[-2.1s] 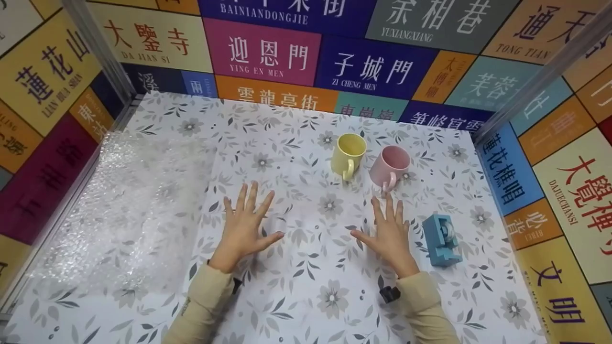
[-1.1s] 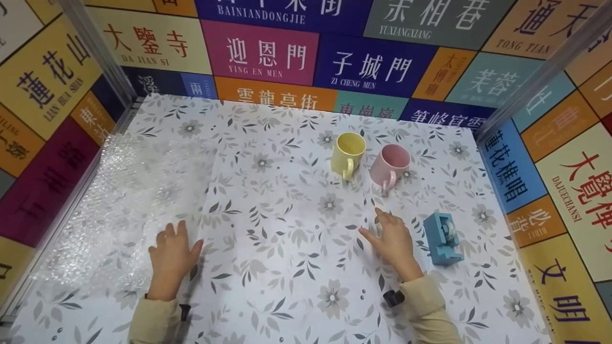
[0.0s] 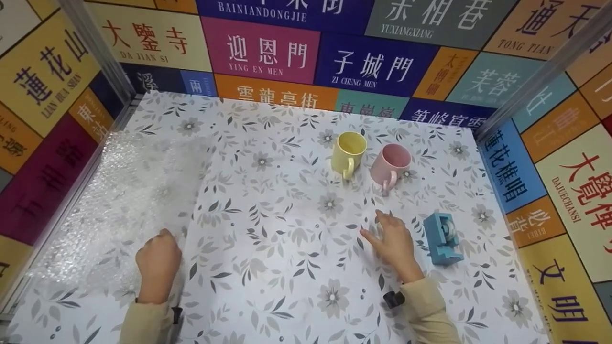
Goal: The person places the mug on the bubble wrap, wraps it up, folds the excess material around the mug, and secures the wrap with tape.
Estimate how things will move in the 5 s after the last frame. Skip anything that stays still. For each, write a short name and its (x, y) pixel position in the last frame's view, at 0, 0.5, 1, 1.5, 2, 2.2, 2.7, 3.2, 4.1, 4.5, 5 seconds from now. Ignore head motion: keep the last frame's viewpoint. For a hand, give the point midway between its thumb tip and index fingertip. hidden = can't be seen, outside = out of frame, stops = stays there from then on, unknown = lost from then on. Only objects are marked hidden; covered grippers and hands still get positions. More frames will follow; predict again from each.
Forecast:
clear bubble wrap sheet: (126, 208) (124, 208) (121, 205) (125, 178) (186, 175) (205, 178) (233, 193) (260, 200) (282, 229) (299, 230) (309, 233)
left hand: (173, 240) (157, 241) (126, 232) (108, 212) (154, 202) (168, 202) (195, 209) (206, 222) (240, 256) (258, 262) (264, 267)
right hand: (375, 217) (374, 217) (374, 218) (374, 218) (365, 206) (352, 182) (337, 155) (354, 189) (371, 251) (387, 258) (392, 257)

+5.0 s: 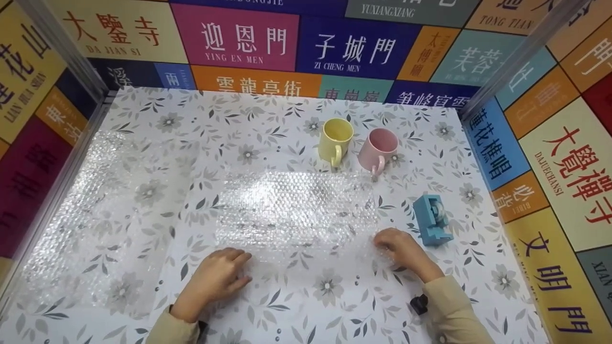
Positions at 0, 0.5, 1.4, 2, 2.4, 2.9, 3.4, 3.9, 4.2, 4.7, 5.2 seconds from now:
pink mug: (378, 150) (378, 150) (378, 150) (378, 150) (377, 149) (378, 149) (384, 148) (375, 153) (356, 164) (332, 176) (316, 186)
left hand: (256, 261) (243, 234) (243, 231) (243, 231) (244, 231) (244, 230) (244, 230) stops
right hand: (384, 241) (371, 227) (370, 216) (388, 167) (383, 158) (384, 158) (393, 156) (393, 165) (381, 177) (359, 187) (344, 196)

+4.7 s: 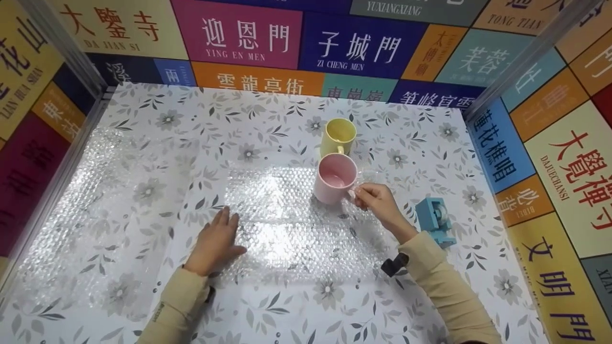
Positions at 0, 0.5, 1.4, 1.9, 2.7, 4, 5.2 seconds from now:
pink mug: (335, 179) (317, 188) (302, 206) stops
left hand: (247, 227) (247, 227) (247, 227) (247, 227) (247, 227) (225, 246) (231, 245)
right hand: (361, 190) (346, 199) (330, 212) (330, 214) (331, 216) (368, 219) (370, 220)

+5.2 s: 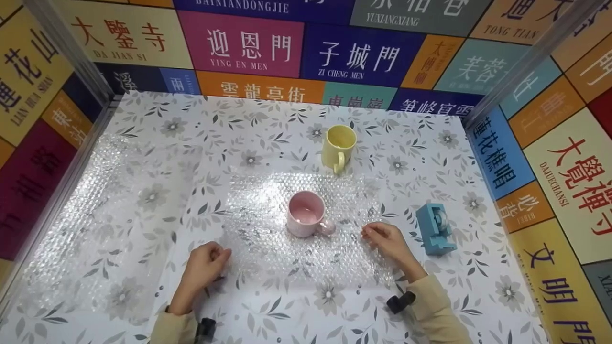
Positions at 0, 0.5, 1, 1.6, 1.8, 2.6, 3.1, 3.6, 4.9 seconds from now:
clear bubble wrap sheet: (305, 229) (305, 229) (308, 229) (312, 228) (313, 228) (318, 227) stops
left hand: (233, 250) (236, 241) (246, 229) (261, 215) (266, 211) (290, 199) (298, 195) (305, 196) (308, 216)
right hand: (371, 225) (372, 226) (377, 226) (376, 228) (377, 228) (379, 228) (381, 229) stops

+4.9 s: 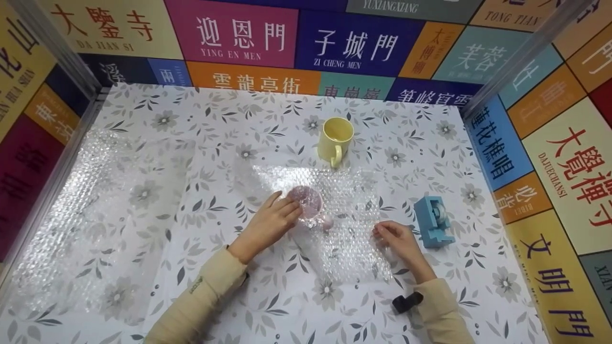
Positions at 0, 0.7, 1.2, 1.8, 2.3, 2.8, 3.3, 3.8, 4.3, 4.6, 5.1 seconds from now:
right hand: (382, 222) (382, 222) (382, 212) (384, 181) (383, 171) (375, 179) (373, 177) (367, 181) (372, 175) (367, 174) (352, 176)

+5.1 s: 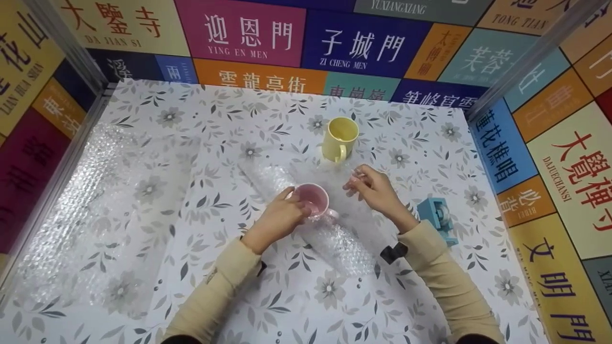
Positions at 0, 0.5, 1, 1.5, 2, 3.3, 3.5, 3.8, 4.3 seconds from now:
right hand: (357, 175) (344, 180) (337, 184) (334, 187) (323, 196) (324, 198) (326, 198) (328, 197) (326, 190)

